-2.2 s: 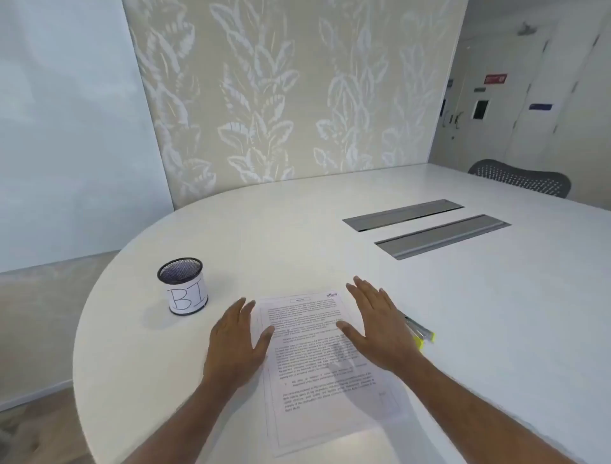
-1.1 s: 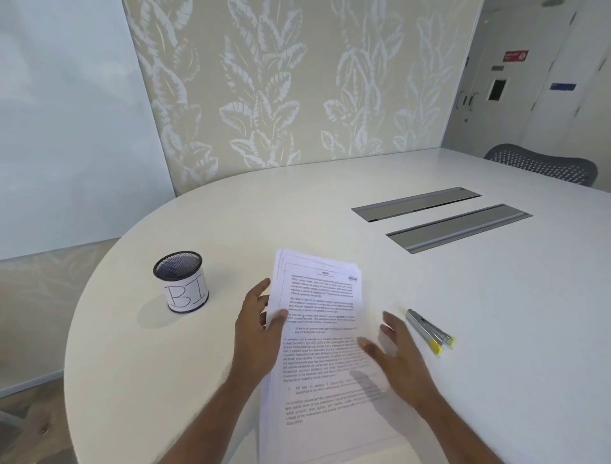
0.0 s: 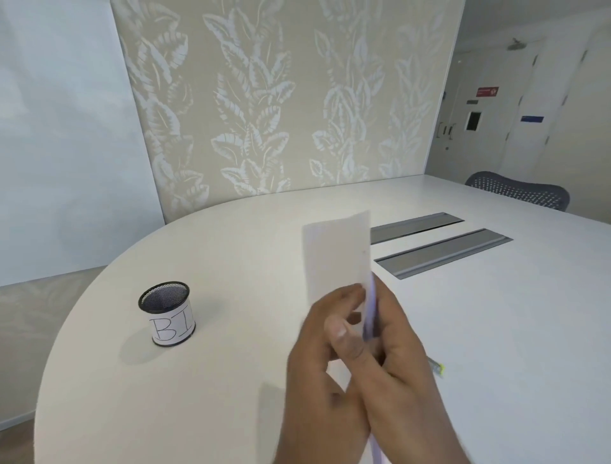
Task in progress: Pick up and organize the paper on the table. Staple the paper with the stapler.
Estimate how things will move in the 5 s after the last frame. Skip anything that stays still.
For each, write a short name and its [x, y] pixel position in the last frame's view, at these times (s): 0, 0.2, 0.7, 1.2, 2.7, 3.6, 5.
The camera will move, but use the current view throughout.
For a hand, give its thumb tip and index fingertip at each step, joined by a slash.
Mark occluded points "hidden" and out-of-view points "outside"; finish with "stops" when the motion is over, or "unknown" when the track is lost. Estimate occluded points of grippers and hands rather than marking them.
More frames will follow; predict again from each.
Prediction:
stack of printed paper sheets: [344, 282] [323, 312] [333, 332] [335, 338] [300, 442] [304, 431] [315, 435]
silver and yellow stapler: [435, 365] [435, 365] [435, 365] [435, 365] [435, 365] [345, 340] [341, 338]
tiny metal staple: hidden [392, 245] [413, 243] [390, 230] hidden [321, 329] hidden
left hand: [383, 331]/[370, 295] [394, 378]/[399, 306] [257, 341]/[274, 328] [271, 321]/[281, 313] [320, 338]/[291, 333] [317, 318]/[290, 329] [319, 316]/[292, 331]
right hand: [333, 335]/[345, 267] [360, 306]/[353, 281] [401, 314]/[380, 287] [389, 318]/[382, 302] [335, 376]/[338, 375] [353, 340]/[343, 336] [340, 339]/[333, 335]

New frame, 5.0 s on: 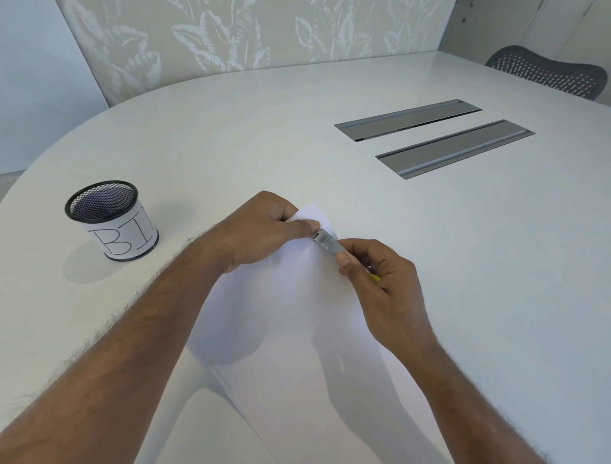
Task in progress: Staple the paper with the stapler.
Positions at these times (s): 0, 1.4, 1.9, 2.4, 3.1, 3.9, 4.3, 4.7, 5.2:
stack of printed paper sheets: [310, 368] [309, 388] [308, 388] [309, 391] [303, 392] [308, 403] [308, 408] [304, 400] [311, 399]
silver and yellow stapler: [346, 255] [338, 273] [331, 272] [329, 277] [343, 280] [328, 287] [323, 288] [345, 283] [338, 282]
left hand: [313, 226]/[278, 245] [301, 240]/[278, 266] [304, 241]/[281, 264] [305, 247]/[269, 258] [302, 242]/[274, 268] [304, 253]/[273, 270] [304, 256]/[271, 270] [302, 248]/[276, 275] [304, 248]/[290, 273]
right hand: [342, 255]/[333, 250] [332, 270]/[328, 255] [325, 268]/[320, 254] [325, 275]/[320, 260] [336, 279]/[336, 265] [323, 286]/[318, 274] [326, 282]/[319, 277] [337, 282]/[336, 270] [330, 279]/[328, 270]

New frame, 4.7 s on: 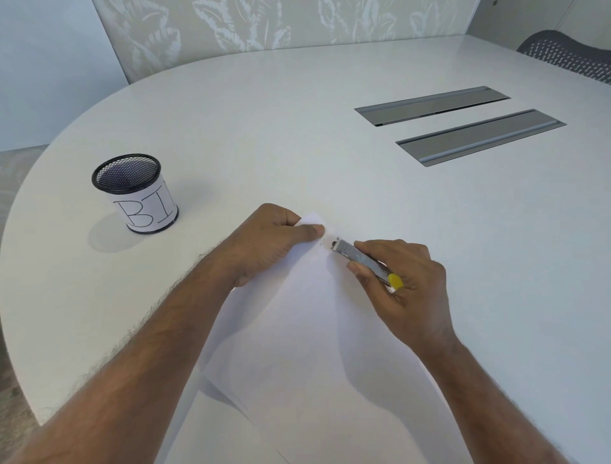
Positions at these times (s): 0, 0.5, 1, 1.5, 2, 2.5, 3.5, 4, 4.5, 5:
stack of printed paper sheets: [320, 373] [326, 373] [328, 375] [328, 377] [330, 373] [334, 373] [347, 356] [410, 202] [399, 268] [387, 294]
silver and yellow stapler: [367, 263] [360, 262] [360, 262] [364, 254] [364, 262] [371, 261] [389, 257] [481, 135] [362, 309] [365, 307]
left hand: [325, 227]/[296, 253] [325, 227]/[309, 252] [326, 229]/[306, 254] [327, 236]/[303, 254] [323, 239]/[296, 258] [323, 240]/[297, 261] [323, 225]/[287, 242] [345, 118]/[344, 117] [285, 258]/[296, 253] [267, 282]/[282, 255]
right hand: [357, 262]/[357, 250] [351, 259]/[349, 250] [351, 259]/[348, 248] [353, 249]/[345, 245] [362, 237]/[348, 252] [371, 240]/[363, 248] [367, 265]/[372, 246] [447, 146]/[460, 106] [367, 301]/[355, 289] [352, 302]/[352, 297]

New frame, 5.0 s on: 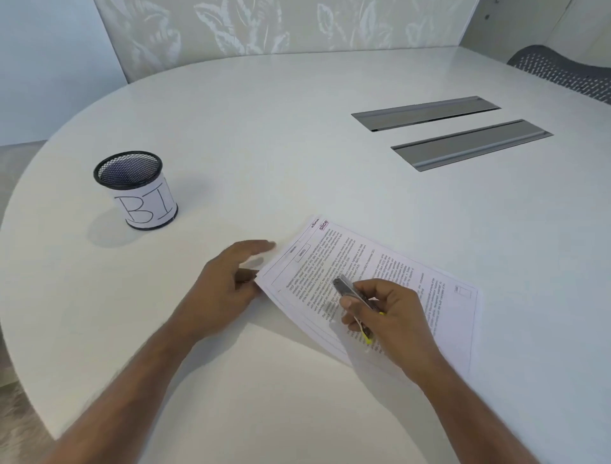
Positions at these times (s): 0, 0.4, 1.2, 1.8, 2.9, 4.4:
stack of printed paper sheets: [377, 292] [376, 301] [375, 303] [371, 300] [379, 309] [380, 315]
silver and yellow stapler: [356, 304] [354, 306] [305, 303] [297, 306] [301, 314] [315, 302]
left hand: [261, 280]/[276, 254] [265, 292]/[271, 301] [261, 289]/[269, 304] [260, 287]/[268, 302] [254, 300]/[259, 287] [266, 290]/[273, 300]
right hand: [343, 299]/[343, 295] [346, 299]/[346, 294] [293, 304]/[289, 298] [285, 305]/[286, 303] [291, 313]/[289, 311] [308, 292]/[309, 287]

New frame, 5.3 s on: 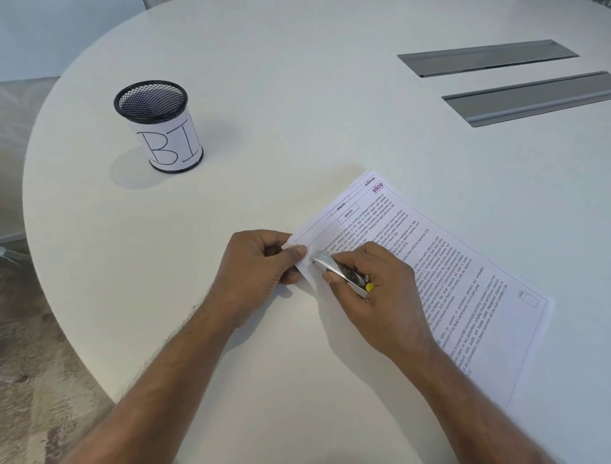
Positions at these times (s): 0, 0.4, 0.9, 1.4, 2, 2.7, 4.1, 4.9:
stack of printed paper sheets: [420, 282] [416, 270] [418, 273] [421, 265] [412, 255] [422, 258] [412, 269] [410, 274]
silver and yellow stapler: [344, 274] [337, 272] [354, 276] [370, 268] [372, 265] [375, 268] [356, 280] [362, 278]
left hand: [298, 249]/[307, 251] [297, 247]/[307, 245] [300, 245]/[310, 241] [304, 241]/[317, 233] [307, 239]/[320, 232] [310, 240]/[321, 228] [308, 241]/[320, 262] [294, 247]/[310, 266]
right hand: [331, 271]/[329, 261] [324, 266]/[326, 260] [337, 266]/[337, 259] [340, 263]/[340, 248] [335, 257]/[334, 251] [338, 258]/[341, 250] [328, 262]/[327, 264] [345, 242]/[334, 251]

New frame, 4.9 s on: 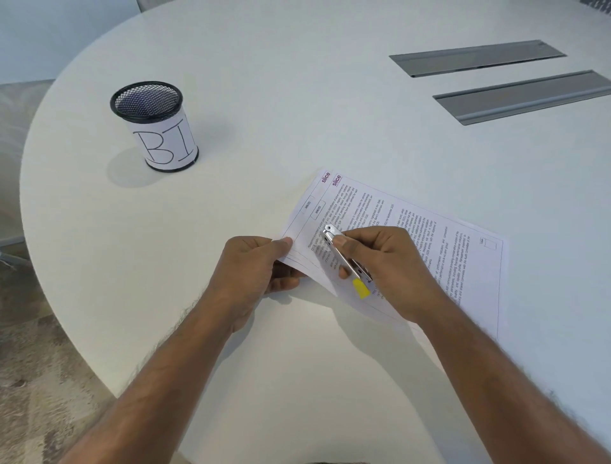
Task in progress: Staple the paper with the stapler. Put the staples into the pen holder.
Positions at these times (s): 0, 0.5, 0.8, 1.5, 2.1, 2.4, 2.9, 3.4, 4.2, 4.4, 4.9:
silver and yellow stapler: [347, 258] [351, 234] [374, 230] [397, 234] stops
tiny metal staple: hidden hidden hidden hidden hidden hidden hidden [336, 228] [159, 74] hidden hidden
left hand: [289, 241]/[305, 259] [287, 256]/[294, 258] [286, 253]/[264, 229] [288, 253]/[290, 232] [287, 255]/[290, 233] [288, 255]/[290, 235] [288, 253]/[290, 233] [291, 249]/[292, 238] [296, 218]/[301, 216] [298, 211]/[303, 206] [287, 213]/[289, 200]
right hand: [338, 235]/[327, 245] [330, 229]/[340, 231] [359, 230]/[363, 223] [342, 245]/[340, 225] [316, 282]/[321, 233] [319, 274]/[324, 231] [331, 248]/[330, 227] [339, 226]/[334, 232] [170, 77]/[161, 76] [161, 75]/[148, 88] [146, 76]/[131, 84]

